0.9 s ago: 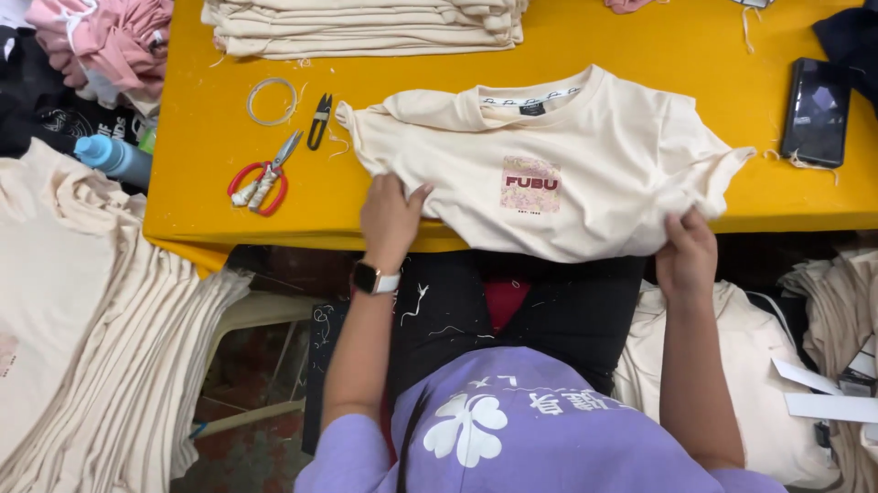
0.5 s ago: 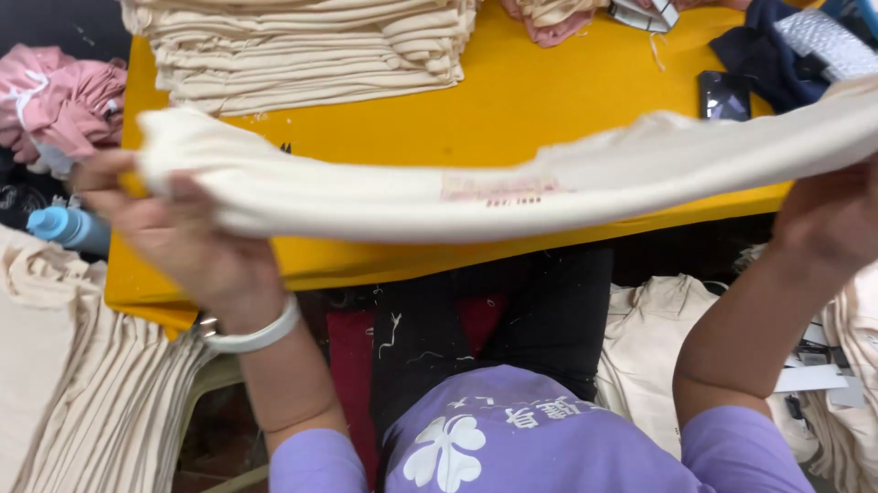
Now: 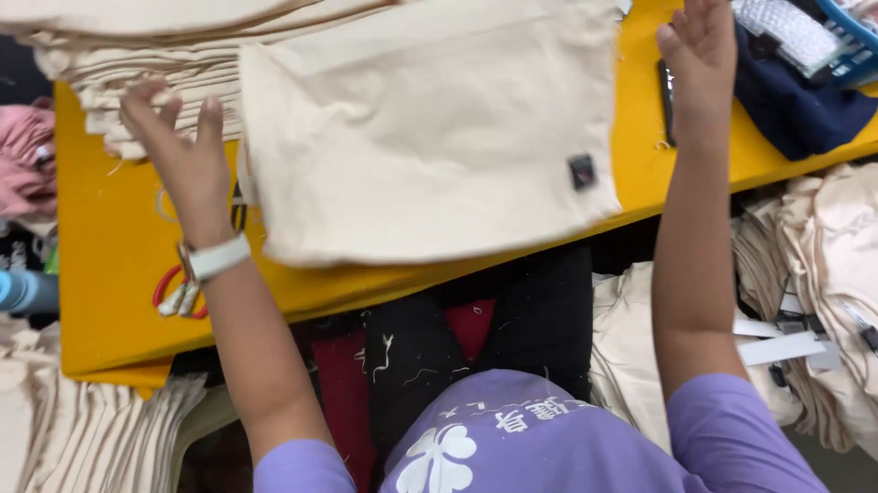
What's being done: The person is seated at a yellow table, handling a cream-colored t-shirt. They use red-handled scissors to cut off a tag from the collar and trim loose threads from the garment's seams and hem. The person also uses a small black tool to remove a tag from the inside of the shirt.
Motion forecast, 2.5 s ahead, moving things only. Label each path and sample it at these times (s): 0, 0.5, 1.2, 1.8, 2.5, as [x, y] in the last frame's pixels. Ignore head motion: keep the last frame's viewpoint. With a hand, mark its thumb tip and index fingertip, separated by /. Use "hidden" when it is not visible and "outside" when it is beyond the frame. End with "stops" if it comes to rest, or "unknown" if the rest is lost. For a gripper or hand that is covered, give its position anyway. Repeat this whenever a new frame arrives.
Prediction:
left hand: [215, 108]/[170, 93] [304, 236]/[288, 208] [287, 259]/[278, 270] [388, 272]/[392, 267] [383, 236]/[375, 213]
right hand: [659, 34]/outside [600, 174]/[596, 159] [520, 206]/[521, 190] [553, 135]/[544, 137] [386, 187]/[388, 182]

